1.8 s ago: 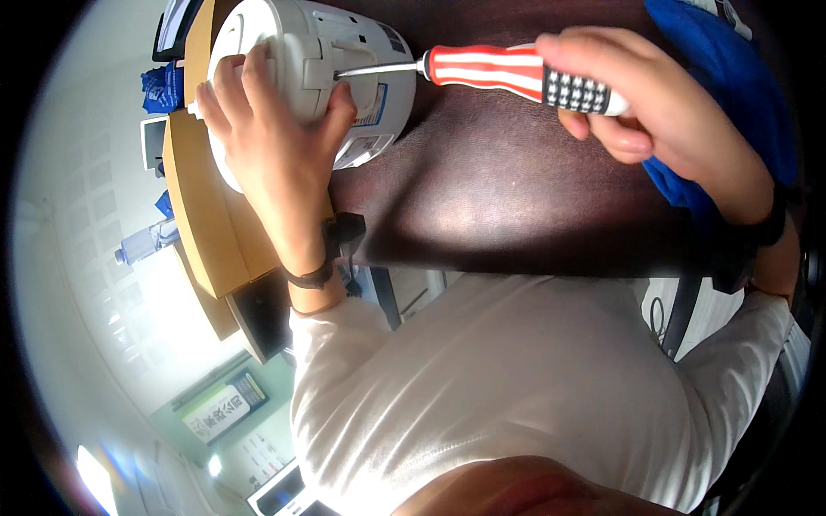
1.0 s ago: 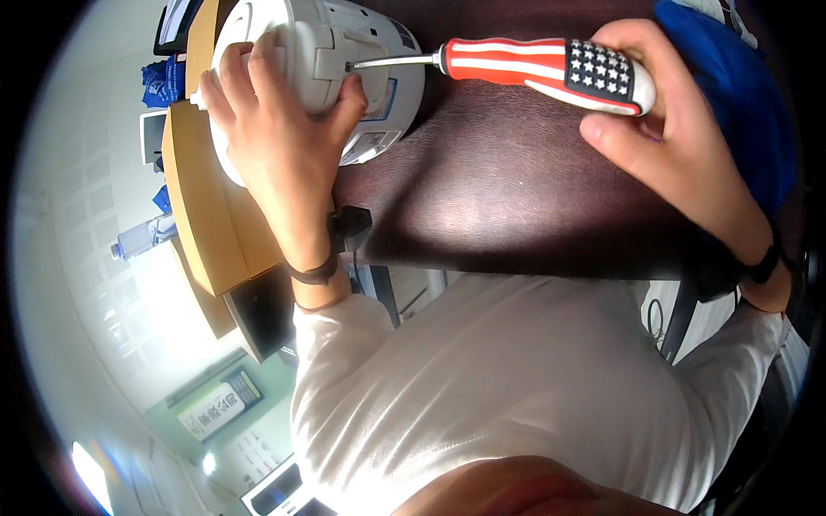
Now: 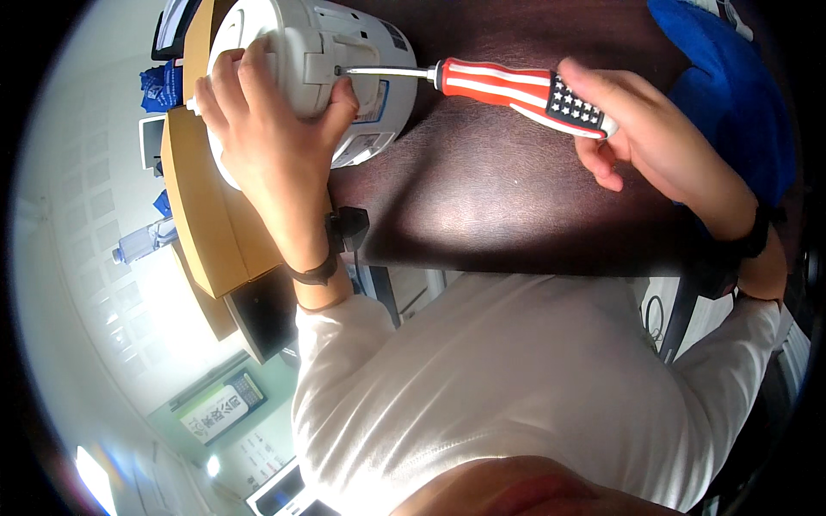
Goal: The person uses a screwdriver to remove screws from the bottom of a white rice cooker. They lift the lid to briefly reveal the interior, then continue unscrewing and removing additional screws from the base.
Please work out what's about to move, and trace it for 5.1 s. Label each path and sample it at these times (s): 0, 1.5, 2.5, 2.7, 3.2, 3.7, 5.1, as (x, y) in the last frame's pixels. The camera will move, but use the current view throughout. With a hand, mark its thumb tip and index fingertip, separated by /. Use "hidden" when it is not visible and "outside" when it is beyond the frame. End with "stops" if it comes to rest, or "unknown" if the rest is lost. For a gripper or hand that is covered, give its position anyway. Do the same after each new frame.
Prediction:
screwdriver with American flag handle: (488, 81) (496, 62) (489, 71) (485, 71) (481, 64) (497, 58) (510, 51)
white rice cooker: (316, 81) (321, 79) (324, 78) (322, 78) (320, 80) (294, 89) (259, 126)
left hand: (340, 84)/(271, 43) (340, 85)/(272, 44) (341, 83)/(275, 41) (340, 84)/(275, 42) (338, 83)/(279, 42) (362, 68)/(285, 16) (217, 96)/(202, 64)
right hand: (563, 70)/(557, 130) (564, 88)/(551, 53) (555, 109)/(554, 54) (548, 110)/(549, 53) (555, 81)/(555, 80) (553, 22)/(584, 108) (579, 112)/(566, 33)

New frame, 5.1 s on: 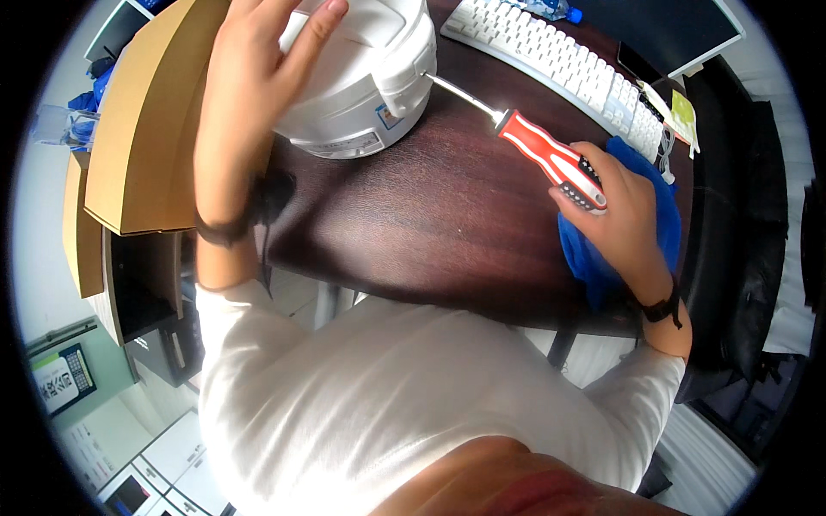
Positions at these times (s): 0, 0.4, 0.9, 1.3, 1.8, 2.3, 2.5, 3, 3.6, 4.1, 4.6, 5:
white rice cooker: (346, 67) (353, 73) (347, 72) (343, 76) (345, 76) (366, 63) (368, 64) (373, 68) stops
left hand: (348, 12)/outside (359, 3)/outside (356, 1)/outside (360, 0)/outside (368, 6)/outside (353, 4)/outside (347, 4)/outside (336, 1)/outside (341, 4)/outside stops
right hand: (552, 193)/(575, 148) (553, 194)/(558, 169) (556, 195)/(570, 167) (598, 152)/(561, 179) (578, 194)/(592, 174) (576, 188)/(582, 168) (592, 160)/(566, 189) (554, 204)/(579, 170) (542, 205)/(572, 156) (581, 158)/(556, 204) (553, 192)/(580, 159) (590, 154)/(574, 205)

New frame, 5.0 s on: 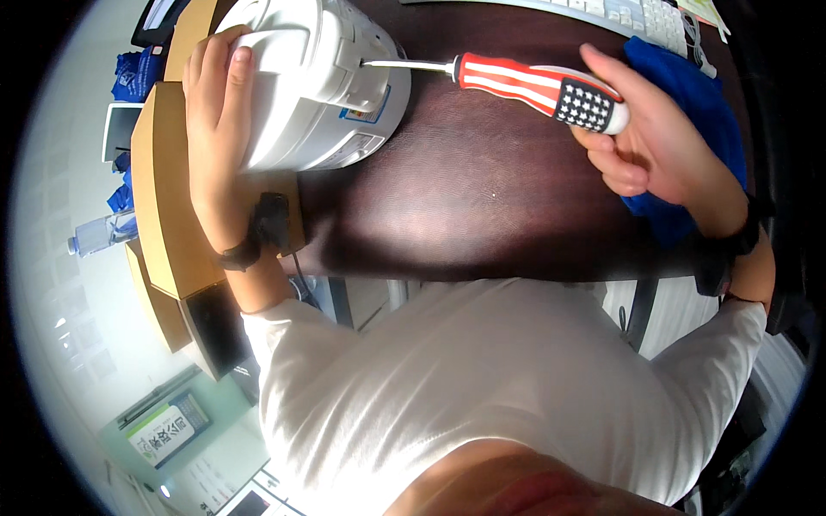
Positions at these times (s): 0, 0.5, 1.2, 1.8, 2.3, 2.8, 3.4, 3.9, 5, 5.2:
screwdriver with American flag handle: (506, 79) (502, 74) (502, 90) (503, 87) (502, 85) (497, 88) (497, 97) (527, 118) (498, 94) (498, 94)
right hand: (586, 69)/(591, 138) (593, 74)/(574, 115) (562, 137)/(560, 81) (562, 139)/(577, 95) (575, 119)/(569, 116) (581, 100)/(586, 160) (562, 105)/(560, 162) (580, 147)/(581, 158) (555, 127)/(554, 118) (556, 128)/(555, 119)

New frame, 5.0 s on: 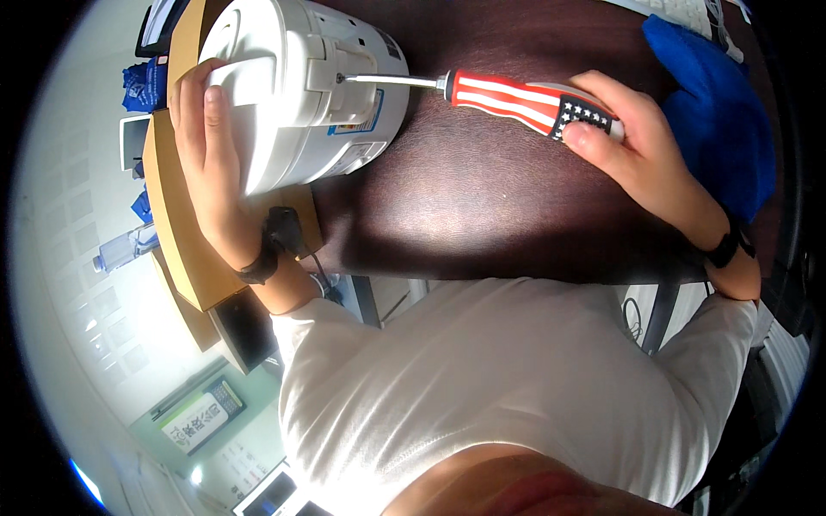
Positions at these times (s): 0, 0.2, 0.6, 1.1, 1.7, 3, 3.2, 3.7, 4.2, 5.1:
screwdriver with American flag handle: (496, 95) (496, 96) (492, 95) (488, 91) (525, 85) (577, 67) (594, 59) (611, 32) stops
white rice cooker: (306, 90) (307, 90) (308, 91) (309, 94) (299, 97) (285, 137) (313, 142) (313, 162) (313, 166) (293, 190)
left hand: (212, 88)/(222, 67) (212, 87)/(224, 65) (214, 86)/(224, 64) (219, 82)/(226, 59) (216, 87)/(222, 66) (290, 111)/(234, 60) (345, 26)/(279, 23) (192, 70)/(236, 62) (218, 11)/(261, 44) unknown
right hand: (560, 134)/(562, 118) (561, 134)/(563, 119) (562, 141)/(559, 102) (557, 162)/(565, 81) (585, 143)/(593, 78) (622, 104)/(603, 82) (636, 97)/(618, 80) (652, 71)/(635, 76) (656, 71)/(637, 73) (654, 73)/(633, 65)

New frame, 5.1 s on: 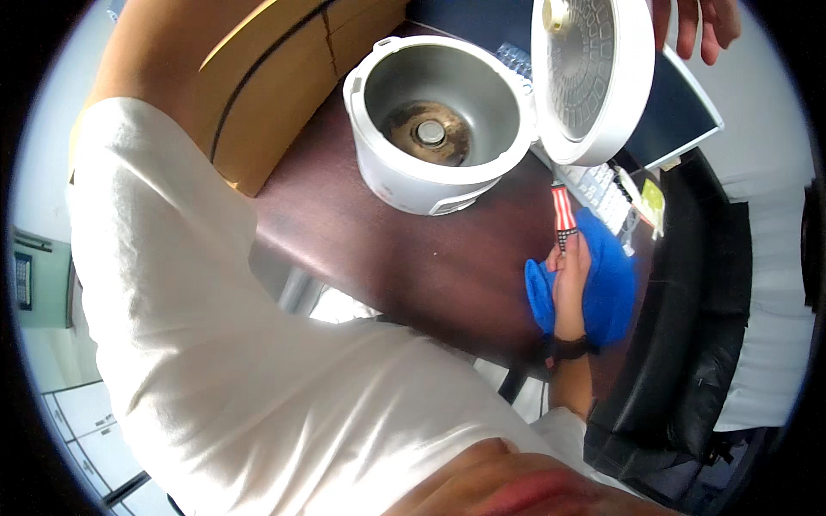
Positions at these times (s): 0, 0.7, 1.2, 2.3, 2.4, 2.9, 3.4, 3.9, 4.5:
white rice cooker: (439, 126) (439, 126) (435, 126) (442, 123) (445, 130) (448, 145) (445, 140) (444, 144) (370, 140)

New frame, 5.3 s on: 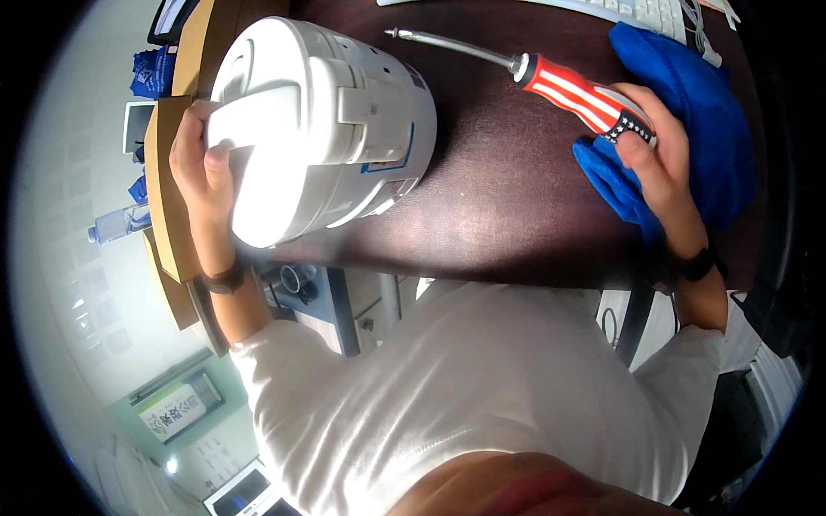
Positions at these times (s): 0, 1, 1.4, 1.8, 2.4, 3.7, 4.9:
screwdriver with American flag handle: (561, 88) (550, 116) (534, 123) (527, 128) (518, 136) (524, 85) (525, 102)
white rice cooker: (323, 132) (323, 96) (344, 87) (353, 81) (356, 79) (347, 81) (327, 89)
left hand: (218, 149)/(220, 110) (379, 129)/(267, 69) (377, 118)/(284, 60) (377, 113)/(311, 55) (356, 110)/(358, 64) (363, 95)/(363, 58) (369, 89)/(267, 39)
right hand: (620, 135)/(608, 91) (601, 156)/(596, 109) (589, 164)/(588, 117) (574, 180)/(583, 121) (578, 206)/(590, 122) (629, 152)/(609, 87) (600, 157)/(605, 90)

